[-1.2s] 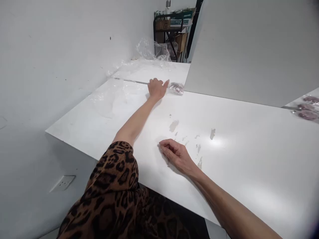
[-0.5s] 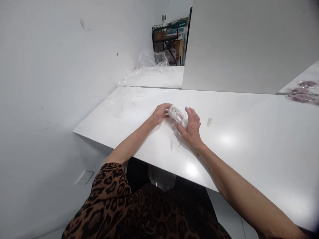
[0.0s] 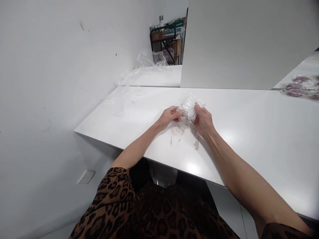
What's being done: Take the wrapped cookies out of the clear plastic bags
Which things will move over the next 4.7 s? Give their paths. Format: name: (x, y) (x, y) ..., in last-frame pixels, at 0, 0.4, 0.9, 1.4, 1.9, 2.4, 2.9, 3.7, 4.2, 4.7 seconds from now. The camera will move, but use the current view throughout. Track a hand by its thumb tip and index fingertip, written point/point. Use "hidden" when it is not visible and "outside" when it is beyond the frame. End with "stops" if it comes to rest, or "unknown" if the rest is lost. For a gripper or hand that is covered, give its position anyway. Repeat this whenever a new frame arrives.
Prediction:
clear plastic bag: (188, 111) (182, 113) (182, 112) (193, 111) (180, 109) (172, 114) (183, 113) (174, 108) (189, 133) (194, 115)
left hand: (185, 110)/(182, 110) (177, 104)/(178, 108) (177, 105)/(173, 103) (184, 118)/(183, 106) (165, 100)/(163, 110) (160, 97)/(163, 109) (183, 112)/(180, 108) (165, 101)/(163, 101) (177, 106)/(176, 107) (178, 116)/(176, 113)
right hand: (194, 102)/(195, 108) (185, 110)/(188, 113) (181, 113)/(185, 110) (207, 99)/(205, 107) (202, 102)/(203, 109) (169, 127)/(173, 122) (184, 111)/(188, 116) (198, 103)/(197, 108) (191, 104)/(196, 111) (216, 100)/(216, 102)

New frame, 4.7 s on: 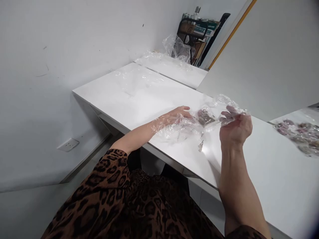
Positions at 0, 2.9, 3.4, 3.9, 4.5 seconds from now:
clear plastic bag: (202, 119) hidden hidden (218, 93) (181, 102)
left hand: (193, 115)/(192, 111) (195, 121)/(195, 119) (194, 122)/(192, 120) (195, 101)/(197, 89) (176, 78)/(176, 78)

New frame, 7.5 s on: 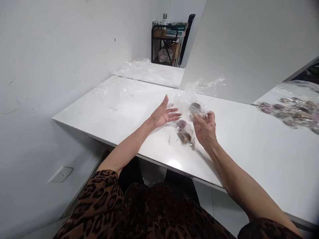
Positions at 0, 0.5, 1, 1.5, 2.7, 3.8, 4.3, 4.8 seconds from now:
clear plastic bag: (195, 101) (190, 101) (186, 105) (181, 106) (197, 111) hidden hidden (164, 107)
wrapped dark round cookie: (195, 108) (196, 107) (197, 105) (187, 104) (192, 106) hidden (197, 134) (197, 134)
wrapped tan round cookie: hidden hidden hidden hidden (185, 97) hidden (181, 115) (181, 115)
left hand: (168, 93)/(176, 103) (182, 108)/(182, 110) (164, 98)/(171, 96) (173, 106)/(172, 104) (174, 100)/(179, 106) (170, 118)/(175, 110) (173, 115)/(171, 109) (180, 100)/(165, 76)
right hand: (194, 116)/(203, 114) (180, 125)/(191, 112) (207, 110)/(206, 110) (204, 110)/(198, 111) (202, 67)/(202, 72) unknown

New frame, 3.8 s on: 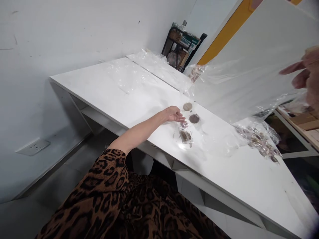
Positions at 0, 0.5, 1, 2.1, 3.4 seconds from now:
clear plastic bag: hidden hidden (240, 100) (136, 62) (128, 73)
wrapped dark round cookie: hidden (196, 135) (196, 135) (196, 135) (205, 132)
left hand: (179, 116)/(182, 111) (182, 114)/(180, 109) (205, 103)/(193, 79) (164, 89)/(155, 80) (195, 128)/(191, 125)

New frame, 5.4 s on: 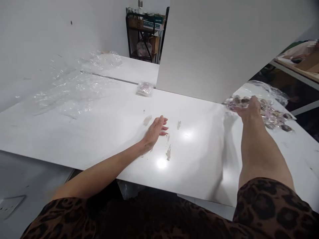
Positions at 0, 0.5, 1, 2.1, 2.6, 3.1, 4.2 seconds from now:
clear plastic bag: (145, 88) (145, 88) (144, 92) (187, 108) (232, 99) (258, 88) (209, 94)
wrapped pink round cookie: hidden hidden hidden hidden (188, 121) (184, 119) (161, 127)
wrapped beige cookie: hidden hidden hidden hidden (172, 125) (168, 122) (151, 135)
left hand: (163, 115)/(168, 121) (160, 112)/(164, 119) (150, 108)/(153, 110) (174, 145)/(178, 130) (169, 123)/(160, 128) (140, 103)/(139, 106) (149, 106)/(152, 110)
right hand: (253, 95)/(252, 97) (201, 113)/(204, 111) (147, 89)/(150, 91) (222, 82)/(219, 91) unknown

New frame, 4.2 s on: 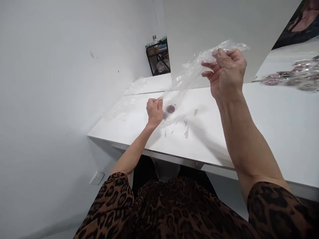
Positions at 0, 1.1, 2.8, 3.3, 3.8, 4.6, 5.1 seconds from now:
clear plastic bag: (192, 76) (172, 99) (167, 97) (159, 90) (165, 80) (175, 92) (126, 64)
wrapped pink round cookie: (170, 109) hidden hidden (161, 118) (180, 122) (186, 131) (186, 131)
wrapped beige cookie: (164, 116) hidden hidden (169, 127) (175, 125) (167, 125) (162, 125)
left hand: (162, 99)/(165, 102) (161, 96)/(161, 100) (149, 70)/(156, 69) (147, 62)/(154, 58) (145, 60)/(144, 56) (182, 103)/(179, 101) (131, 70)/(135, 72)
right hand: (215, 46)/(220, 53) (165, 93)/(175, 80) (177, 111)/(177, 101) (173, 109)/(173, 98) (189, 87)/(195, 90) (195, 80)/(194, 78) (188, 89)/(192, 89)

